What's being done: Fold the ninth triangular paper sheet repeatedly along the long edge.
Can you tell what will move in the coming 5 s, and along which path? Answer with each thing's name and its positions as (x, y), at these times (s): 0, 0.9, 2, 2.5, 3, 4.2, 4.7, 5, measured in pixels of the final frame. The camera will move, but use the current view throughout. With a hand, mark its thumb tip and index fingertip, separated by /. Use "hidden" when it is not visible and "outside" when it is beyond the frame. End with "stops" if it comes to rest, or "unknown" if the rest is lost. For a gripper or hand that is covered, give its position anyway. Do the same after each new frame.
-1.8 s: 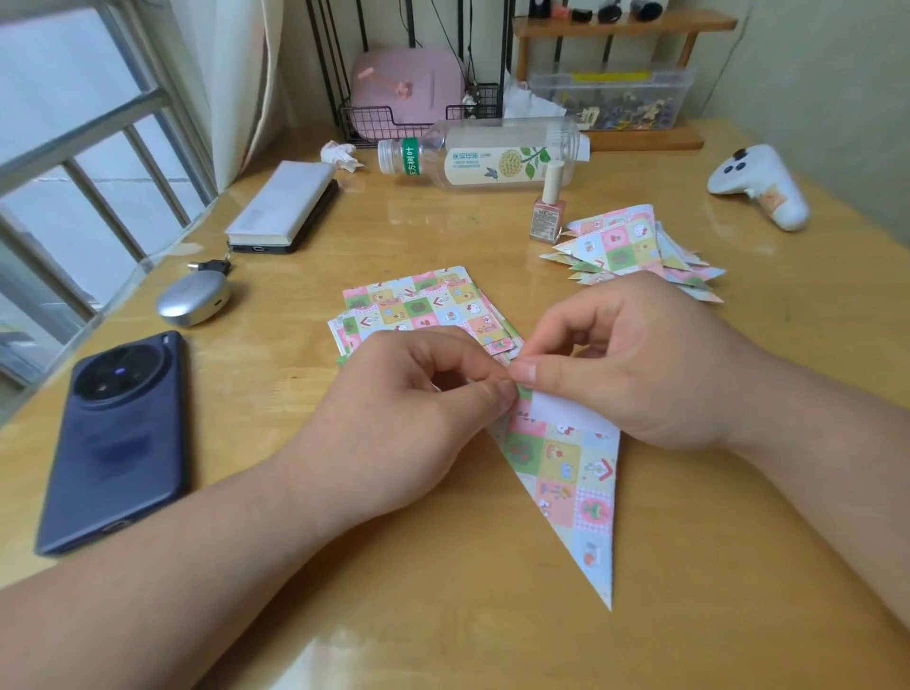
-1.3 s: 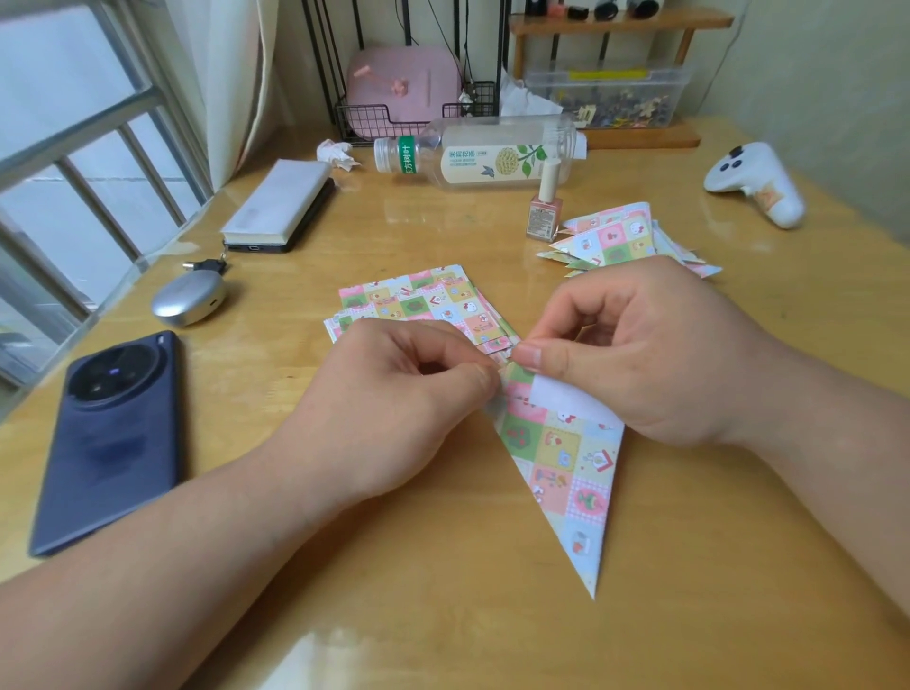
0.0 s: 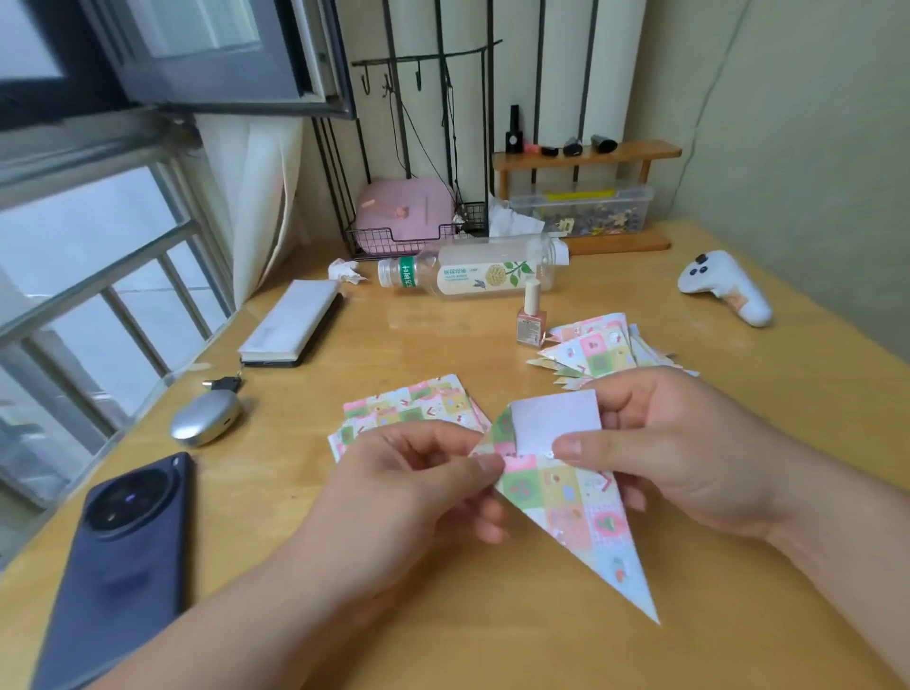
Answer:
folded patterned paper triangle: (560, 477) (543, 473) (547, 488) (544, 474) (555, 455) (562, 539) (560, 525) (532, 498)
left hand: (518, 474)/(507, 471) (451, 455)/(476, 453) (500, 490)/(502, 464) (501, 494)/(499, 473) (491, 467)/(494, 488) (513, 479)/(497, 518) (503, 470)/(497, 502) (472, 450)/(466, 478)
right hand: (555, 454)/(535, 448) (579, 445)/(547, 455) (539, 484)/(542, 465) (521, 488)/(498, 413) (536, 471)/(516, 385) (527, 484)/(519, 493) (540, 475)/(532, 485) (586, 459)/(580, 465)

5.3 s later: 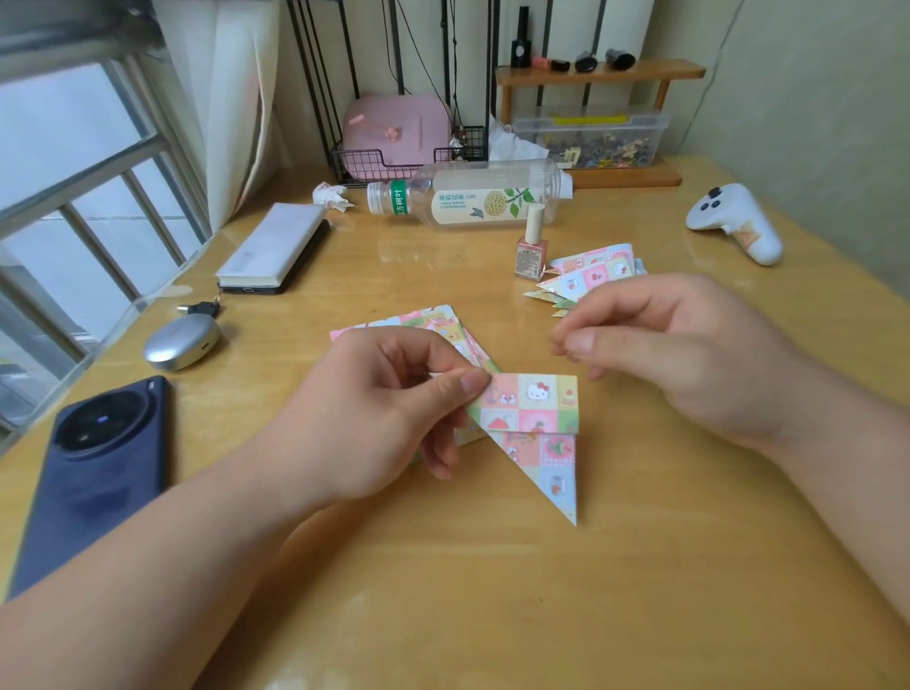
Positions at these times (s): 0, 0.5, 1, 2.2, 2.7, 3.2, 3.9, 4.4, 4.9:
folded patterned paper triangle: (535, 425) (558, 450) (546, 427) (568, 430) (571, 425) (567, 431) (567, 429) (517, 368) (523, 357)
left hand: (475, 376)/(468, 407) (503, 393)/(494, 429) (489, 377)/(480, 409) (447, 392)/(457, 412) (489, 417)/(511, 373) (510, 435)/(514, 374) (510, 388)/(516, 386) (466, 344)/(485, 370) (462, 346)/(476, 362)
right hand: (570, 342)/(554, 346) (551, 400)/(528, 409) (552, 355)/(550, 360) (527, 388)/(535, 405) (526, 380)/(526, 395) (516, 373)/(520, 401) (519, 346)/(514, 402) (496, 391)/(537, 312) (478, 427)/(508, 340)

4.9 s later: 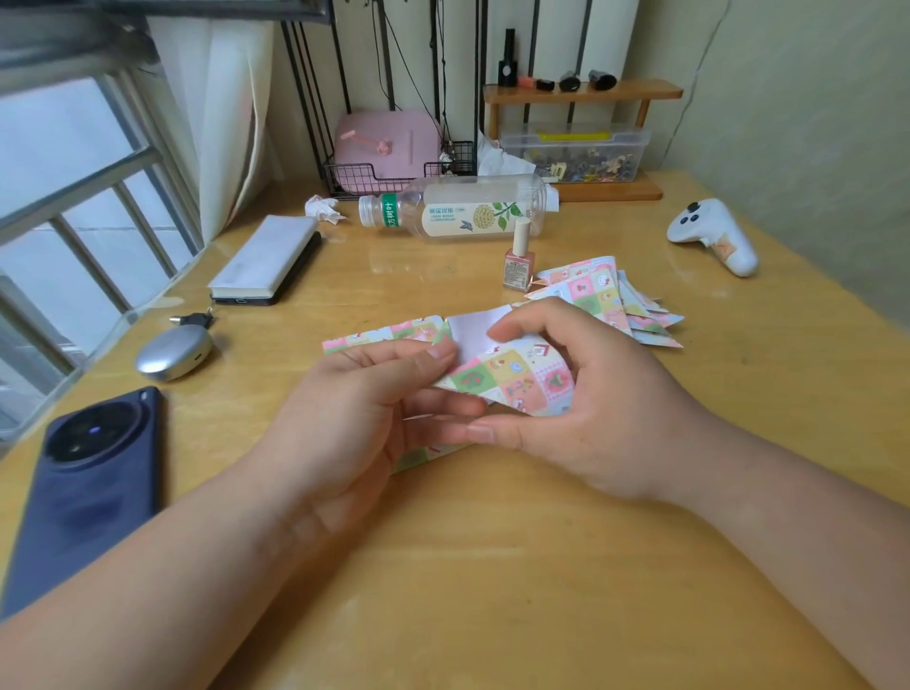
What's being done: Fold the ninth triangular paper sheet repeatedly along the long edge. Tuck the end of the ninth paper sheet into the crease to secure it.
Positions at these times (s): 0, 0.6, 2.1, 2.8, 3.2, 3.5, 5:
folded patterned paper triangle: (509, 366) (503, 353) (520, 414) (525, 389) (527, 357) (522, 347) (481, 353)
left hand: (451, 355)/(464, 371) (462, 358)/(479, 345) (482, 424)/(484, 391) (453, 396)/(438, 372) (471, 380)/(469, 383) (472, 401)/(455, 352) (458, 386)/(448, 420)
right hand: (467, 433)/(494, 349) (486, 392)/(516, 321) (491, 408)/(483, 389) (520, 396)/(511, 306) (527, 327)/(515, 321) (511, 392)/(513, 291) (557, 385)/(575, 389)

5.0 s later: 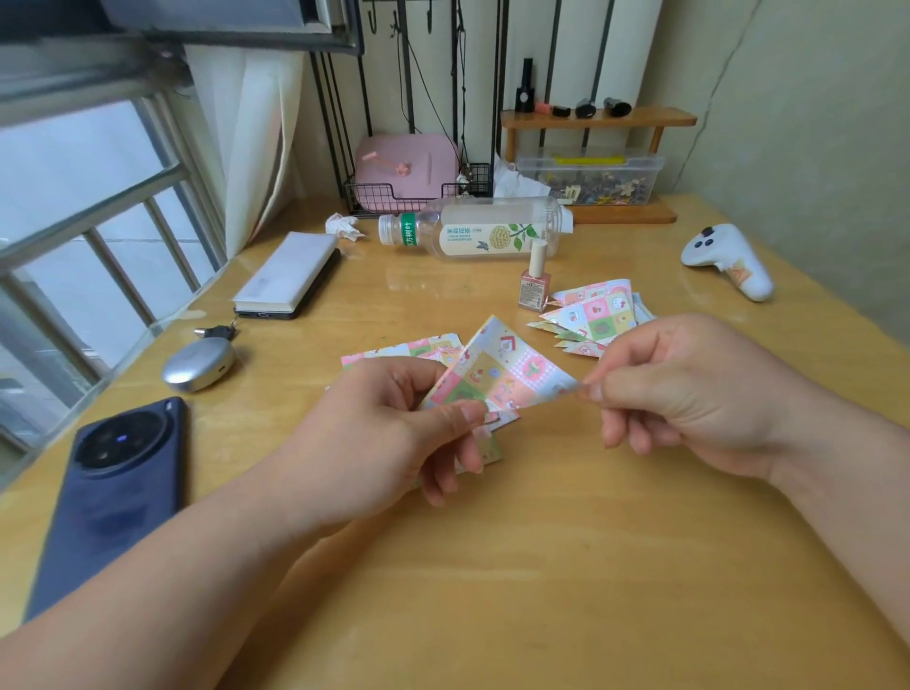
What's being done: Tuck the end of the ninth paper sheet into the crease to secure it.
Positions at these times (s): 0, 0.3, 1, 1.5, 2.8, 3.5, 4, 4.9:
folded patterned paper triangle: (500, 374) (522, 374) (559, 379) (538, 401) (551, 394) (509, 372) (501, 419) (479, 423)
left hand: (478, 406)/(468, 439) (504, 410)/(506, 442) (476, 419)/(485, 444) (540, 456)/(494, 481) (480, 355)/(466, 413) (505, 436)/(478, 466) (501, 401)/(498, 420) (487, 383)/(490, 390)
right hand: (575, 408)/(592, 412) (519, 442)/(515, 431) (567, 411)/(578, 424) (547, 431)/(550, 443) (551, 458)/(572, 469) (564, 375)/(568, 376) (562, 414)/(565, 423) (587, 384)/(598, 386)

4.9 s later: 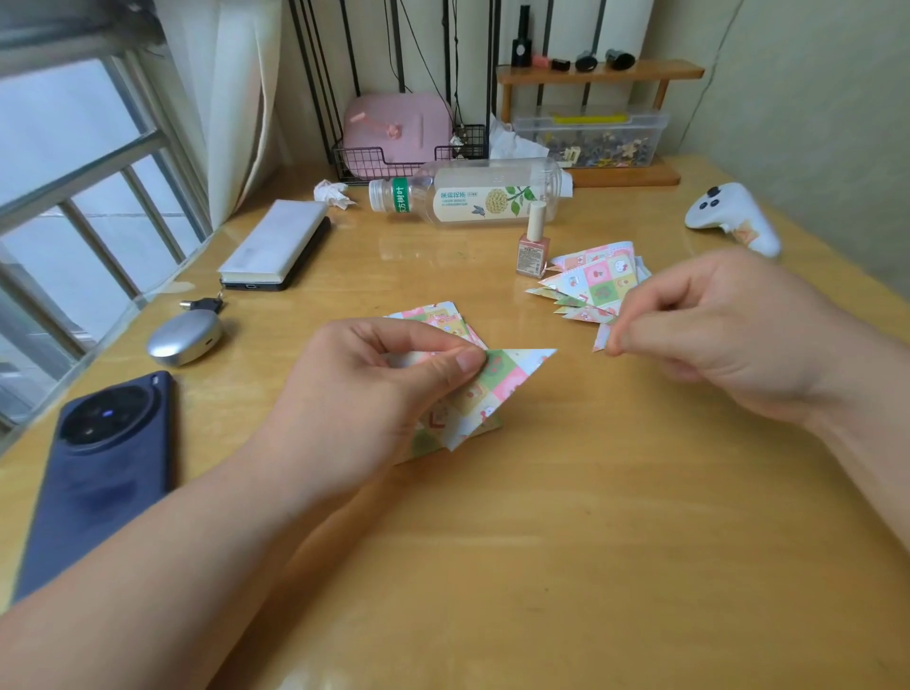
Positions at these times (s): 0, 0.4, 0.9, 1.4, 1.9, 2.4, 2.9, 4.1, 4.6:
folded patterned paper triangle: (476, 388) (506, 403) (568, 365) (522, 467) (525, 451) (557, 492) (569, 439) (599, 428) (548, 345)
left hand: (484, 347)/(487, 354) (477, 374)/(501, 385) (440, 368)/(453, 393) (531, 393)/(523, 423) (526, 407)/(534, 415) (521, 409)/(496, 435) (500, 381)/(491, 410) (457, 352)/(475, 375) (480, 353)/(491, 363)
right hand: (590, 346)/(601, 349) (535, 369)/(540, 396) (612, 328)/(610, 347) (537, 417)/(547, 405) (523, 406)/(545, 401) (520, 429)/(516, 440) (594, 371)/(559, 391) (541, 383)/(553, 389) (559, 340)/(561, 336)

